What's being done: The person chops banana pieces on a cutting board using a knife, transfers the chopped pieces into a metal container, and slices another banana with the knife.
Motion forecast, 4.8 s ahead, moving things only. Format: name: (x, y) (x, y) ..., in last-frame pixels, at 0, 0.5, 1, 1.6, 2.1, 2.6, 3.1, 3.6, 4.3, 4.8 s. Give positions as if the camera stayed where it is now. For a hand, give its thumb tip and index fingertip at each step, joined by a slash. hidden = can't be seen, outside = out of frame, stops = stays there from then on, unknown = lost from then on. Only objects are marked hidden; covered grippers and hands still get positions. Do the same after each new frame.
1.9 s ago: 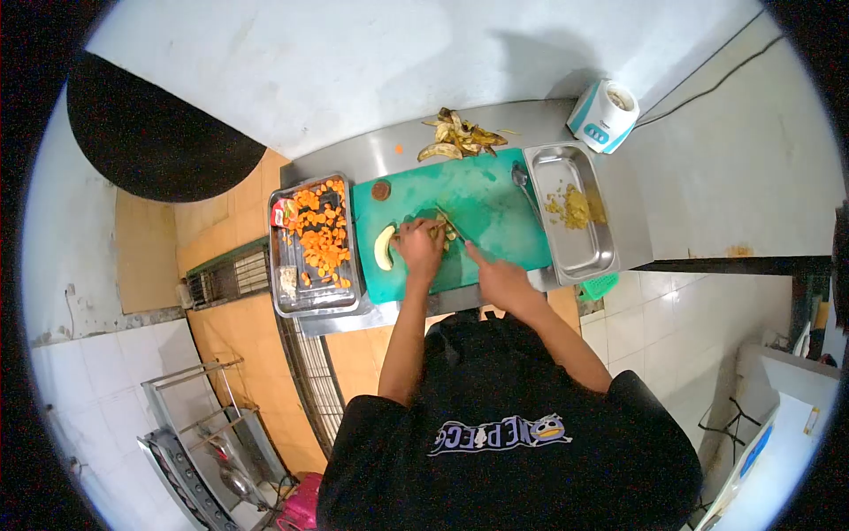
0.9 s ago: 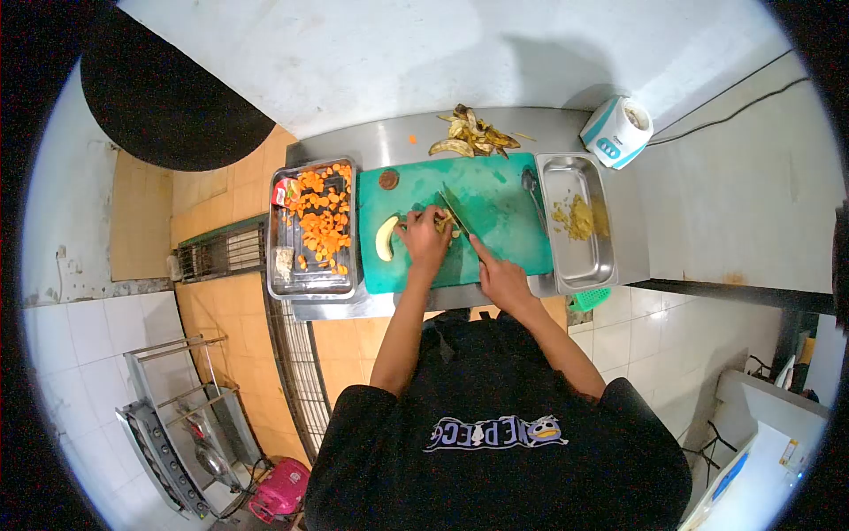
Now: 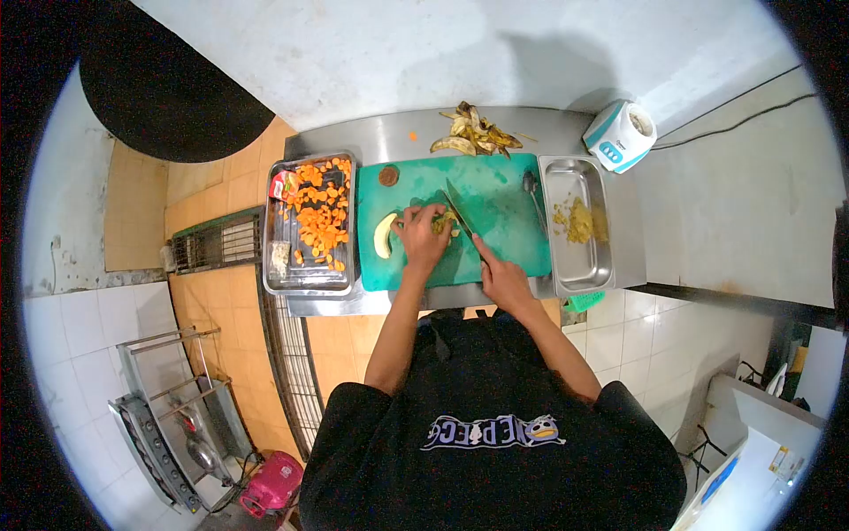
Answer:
left hand: (447, 222)/(441, 209) (446, 220)/(443, 215) (443, 221)/(441, 214) (446, 214)/(437, 215) (445, 223)/(444, 218) (444, 223)/(441, 219) (455, 239)/(443, 222) (445, 225)/(440, 216) stops

